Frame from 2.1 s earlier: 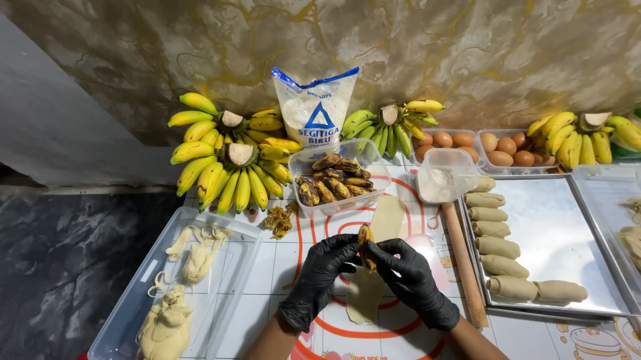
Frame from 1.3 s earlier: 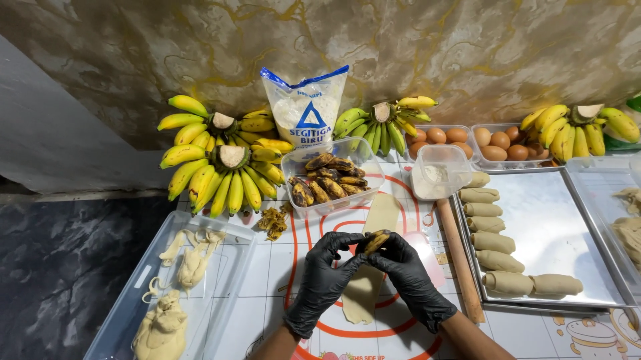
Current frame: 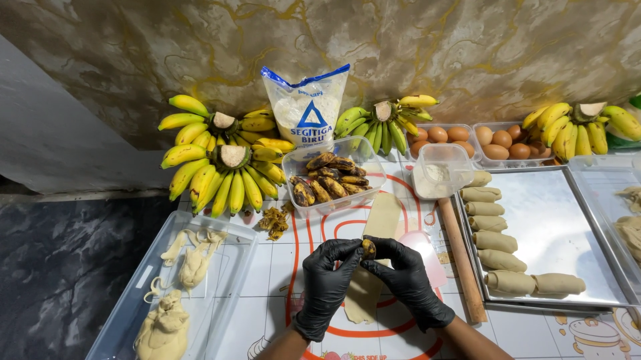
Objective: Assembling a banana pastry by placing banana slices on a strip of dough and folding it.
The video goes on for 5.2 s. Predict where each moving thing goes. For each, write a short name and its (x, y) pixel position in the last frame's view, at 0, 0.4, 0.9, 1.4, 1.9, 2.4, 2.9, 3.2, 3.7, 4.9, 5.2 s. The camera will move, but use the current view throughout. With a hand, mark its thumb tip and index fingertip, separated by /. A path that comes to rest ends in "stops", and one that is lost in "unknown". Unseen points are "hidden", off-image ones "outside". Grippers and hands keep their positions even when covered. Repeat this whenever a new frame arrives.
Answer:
left hand: (360, 250)/(359, 242) (354, 250)/(356, 248) (351, 250)/(353, 253) (359, 250)/(358, 245) (350, 254)/(351, 255) (355, 254)/(355, 257) (354, 251)/(356, 256) (366, 252)/(359, 244) (366, 254)/(361, 248) (351, 253)/(354, 256) (355, 254)/(355, 256)
right hand: (364, 263)/(366, 241) (364, 265)/(367, 244) (362, 267)/(365, 243) (365, 262)/(367, 240) (361, 268)/(363, 245) (361, 273)/(358, 250) (364, 272)/(359, 254) (365, 266)/(363, 245) (369, 261)/(368, 241) (365, 265)/(360, 246) (365, 269)/(361, 249)

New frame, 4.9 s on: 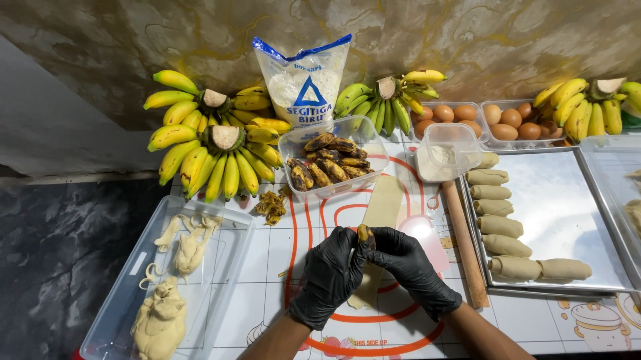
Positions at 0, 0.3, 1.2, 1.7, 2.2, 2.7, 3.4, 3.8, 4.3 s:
left hand: (351, 240)/(354, 244) (355, 241)/(355, 244) (360, 241)/(358, 251) (362, 241)/(367, 252) (355, 237)/(356, 249) (360, 237)/(358, 252) (369, 241)/(363, 236) (361, 237)/(358, 237) (362, 237)/(360, 233)

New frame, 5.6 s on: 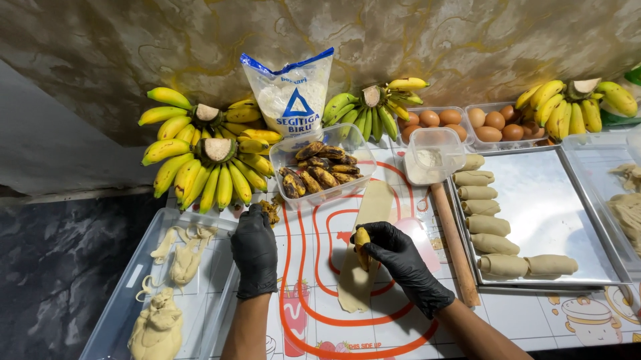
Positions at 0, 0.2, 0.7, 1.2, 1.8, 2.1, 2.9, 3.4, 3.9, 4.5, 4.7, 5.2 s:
left hand: (263, 213)/(260, 207) (262, 209)/(262, 206) (304, 221)/(306, 213) (350, 242)/(349, 233) (346, 244)/(347, 236) (344, 244)/(347, 240) (350, 245)/(347, 238) (341, 246)/(342, 246) (343, 249)/(345, 244) (346, 243)/(346, 235) (344, 243)/(344, 240) (347, 243)/(349, 243)
right hand: (361, 246)/(360, 226) (359, 248)/(358, 227) (370, 239)/(362, 224) (360, 247)/(355, 234) (359, 248)/(354, 235) (358, 252)/(356, 234) (361, 250)/(357, 232) (358, 256)/(351, 237) (364, 252)/(355, 229) (355, 253)/(352, 236) stops

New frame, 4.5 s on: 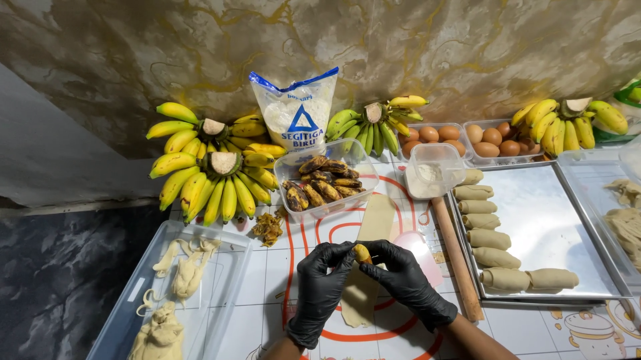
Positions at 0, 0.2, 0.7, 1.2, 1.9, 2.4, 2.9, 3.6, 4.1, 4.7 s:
small overripe banana: (363, 255) (362, 255) (364, 255) (368, 257) (370, 252) (376, 257) (376, 260) (372, 263) (373, 263) (373, 270)
left hand: (352, 253)/(352, 245) (351, 253)/(351, 250) (353, 254)/(355, 254) (349, 256)/(356, 254) (362, 257)/(362, 250) (366, 259)/(365, 255) (360, 260)/(359, 253) (361, 257)/(360, 253) (361, 258)/(361, 253) (333, 244)/(333, 239)
right hand: (361, 264)/(358, 246) (362, 265)/(358, 246) (365, 265)/(360, 245) (368, 264)/(366, 241) (377, 243)/(365, 226) (377, 253)/(366, 228) (381, 252)/(364, 233) (372, 263)/(359, 239) (372, 264)/(359, 244) (379, 273)/(363, 253)

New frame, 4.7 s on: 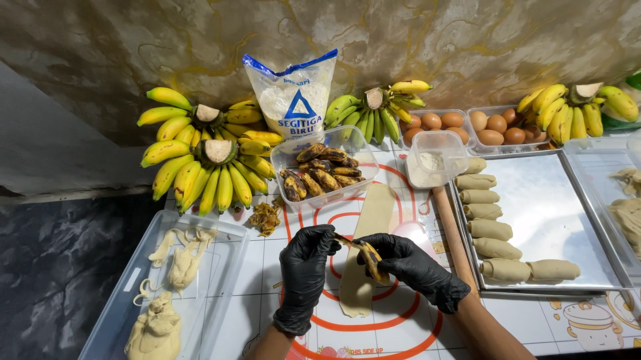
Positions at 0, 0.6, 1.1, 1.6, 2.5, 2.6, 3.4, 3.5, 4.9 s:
small overripe banana: (372, 262) (371, 264) (370, 250) (370, 240) (362, 245) stops
left hand: (331, 236)/(331, 230) (267, 210)/(262, 205) (277, 208)/(270, 198) (370, 256)/(357, 236) (350, 243)/(350, 229) (354, 244)/(357, 232) (353, 247)/(351, 239) stops
right hand: (377, 264)/(362, 244) (376, 270)/(359, 245) (375, 252)/(361, 228) (384, 235)/(382, 220) (367, 259)/(364, 243) (362, 260)/(362, 237) (361, 252)/(363, 236) stops

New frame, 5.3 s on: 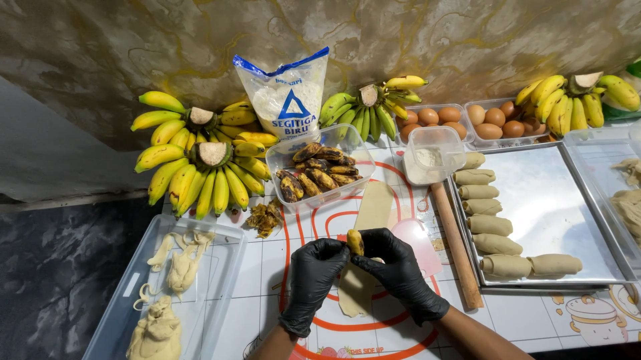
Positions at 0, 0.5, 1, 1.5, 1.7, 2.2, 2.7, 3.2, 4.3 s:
left hand: (348, 252)/(347, 247) (344, 251)/(344, 253) (346, 255)/(347, 250) (343, 246)/(346, 247) (349, 247)/(346, 237) (344, 247)/(344, 251) (345, 246)/(347, 236) (349, 247)/(348, 245) (275, 222)/(270, 205)
right hand: (354, 259)/(357, 238) (352, 261)/(353, 240) (355, 261)/(355, 240) (359, 256)/(358, 237) (358, 255)/(357, 237) (358, 254)/(355, 238) (364, 251)/(358, 233) (357, 258)/(353, 232) (358, 252)/(353, 230)

